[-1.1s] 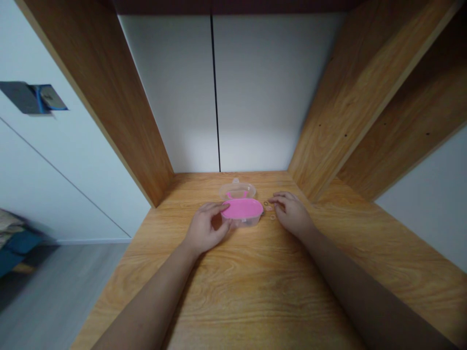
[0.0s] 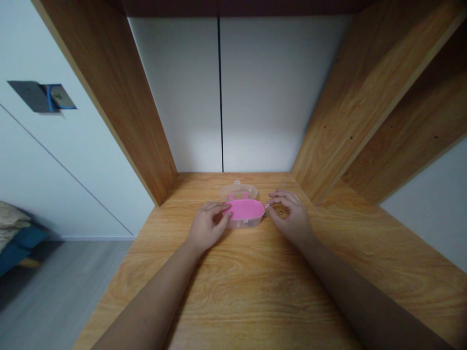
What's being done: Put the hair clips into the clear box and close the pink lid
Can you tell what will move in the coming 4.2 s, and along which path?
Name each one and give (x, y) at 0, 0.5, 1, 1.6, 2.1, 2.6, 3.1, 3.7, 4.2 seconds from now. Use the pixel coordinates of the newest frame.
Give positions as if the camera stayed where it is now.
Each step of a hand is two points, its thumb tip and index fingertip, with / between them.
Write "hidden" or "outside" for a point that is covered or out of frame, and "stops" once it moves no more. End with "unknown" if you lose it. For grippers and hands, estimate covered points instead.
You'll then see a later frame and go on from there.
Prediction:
small silver ring clip: (267, 206) (259, 208) (256, 210) stops
small black ring clip: hidden hidden (268, 205) (270, 208) (271, 211) (279, 212) (267, 211) (266, 209) (273, 207)
right hand: (269, 207)/(269, 206) (264, 210)/(259, 208) (280, 204)/(274, 200) (278, 208)/(273, 208) (272, 210)/(272, 211) (284, 209)/(284, 212) (269, 212)/(267, 210) (270, 211)/(267, 207) (274, 208)/(272, 207)

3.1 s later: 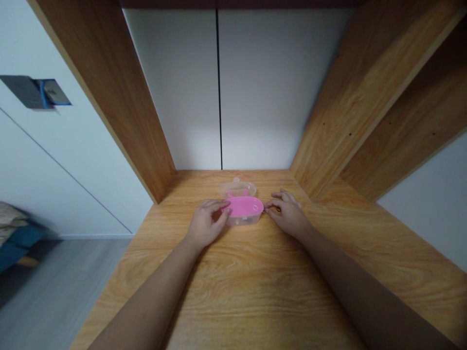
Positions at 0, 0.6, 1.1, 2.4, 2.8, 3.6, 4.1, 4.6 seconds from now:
small black ring clip: (266, 208) (265, 206) (271, 204) (270, 205) (278, 203) (270, 199) (258, 205) (249, 211)
right hand: (268, 209)/(265, 207) (269, 208)/(266, 205) (273, 205)/(271, 205) (273, 207)/(271, 207) (279, 206)/(278, 205) (273, 198)/(273, 200) (261, 204)/(261, 206) (254, 210)/(251, 211)

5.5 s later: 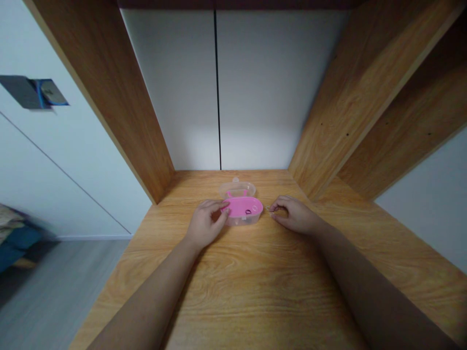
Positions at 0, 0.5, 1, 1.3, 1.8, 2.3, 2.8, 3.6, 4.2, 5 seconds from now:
small thin pale ring clip: (271, 215) (272, 215) (272, 215) (271, 216) (260, 203) (255, 200) (254, 199) (249, 205) stops
small pale ring clip: (268, 210) (268, 210) (268, 210) (268, 210) hidden hidden hidden (268, 208) (264, 210) (262, 200)
right hand: (275, 215)/(272, 213) (276, 216)/(274, 213) (275, 217)/(273, 217) (274, 218)/(272, 219) (264, 204)/(259, 204) (259, 202)/(253, 202) (261, 201)/(255, 200) (270, 206)/(270, 208) (264, 210)/(263, 209) (264, 200)/(263, 200)

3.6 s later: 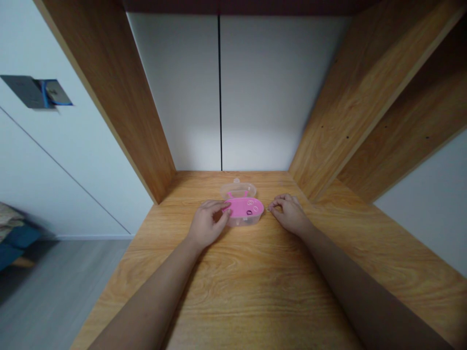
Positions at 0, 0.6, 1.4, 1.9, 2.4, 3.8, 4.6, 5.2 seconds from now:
small pale ring clip: (269, 209) (265, 210) (264, 200) (252, 210) (249, 216) stops
left hand: (229, 211)/(233, 207) (229, 211)/(233, 207) (230, 212)/(233, 207) (234, 217)/(238, 210) (237, 222)/(238, 209) (237, 222)/(238, 209) (237, 223)/(228, 193) (238, 223)/(227, 191)
right hand: (271, 207)/(270, 209) (265, 211)/(263, 210) (265, 201)/(264, 201) (253, 211)/(252, 211) (268, 200)/(263, 199) (260, 212)/(257, 214) (267, 198)/(269, 185) (274, 196)/(272, 185)

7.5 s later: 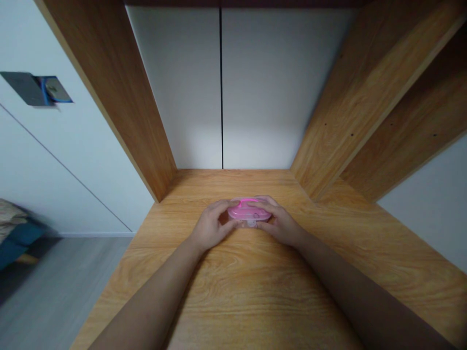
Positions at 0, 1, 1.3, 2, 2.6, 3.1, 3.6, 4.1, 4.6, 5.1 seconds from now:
clear plastic box with hinged lid: (250, 212) (250, 212) (250, 212) (249, 211) (250, 210) (277, 188) (304, 187) (306, 190) stops
pink oval tray: (250, 211) (249, 211) (250, 211) (249, 211) (249, 209) (277, 187) (305, 184) (306, 187) stops
left hand: (240, 222)/(240, 206) (247, 223)/(240, 206) (246, 225)/(240, 204) (243, 223)/(239, 201) (242, 223)/(233, 194) (240, 222)/(234, 195) (239, 222)/(235, 198) (239, 222)/(236, 199) (238, 220)/(238, 202) (236, 223)/(237, 214)
right hand: (253, 224)/(247, 204) (250, 226)/(247, 202) (250, 225)/(248, 202) (252, 226)/(250, 200) (258, 220)/(253, 198) (275, 195)/(286, 181) (300, 193)/(316, 183) (298, 193)/(311, 186) (283, 197)/(283, 186) (258, 224)/(250, 211)

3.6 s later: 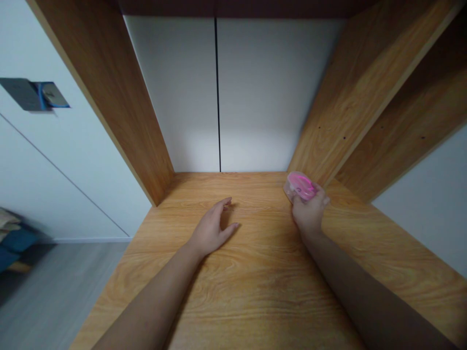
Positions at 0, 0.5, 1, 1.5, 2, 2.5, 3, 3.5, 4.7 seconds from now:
left hand: (236, 225)/(232, 201) (236, 224)/(233, 202) (235, 223)/(235, 205) (233, 225)/(234, 217) unknown
right hand: (296, 195)/(312, 185) (294, 195)/(307, 187) (279, 199)/(279, 188) (256, 227)/(247, 213) (255, 226)/(248, 215) (256, 226)/(248, 215) (256, 226)/(249, 215) (256, 226)/(249, 216) (274, 201)/(269, 187)

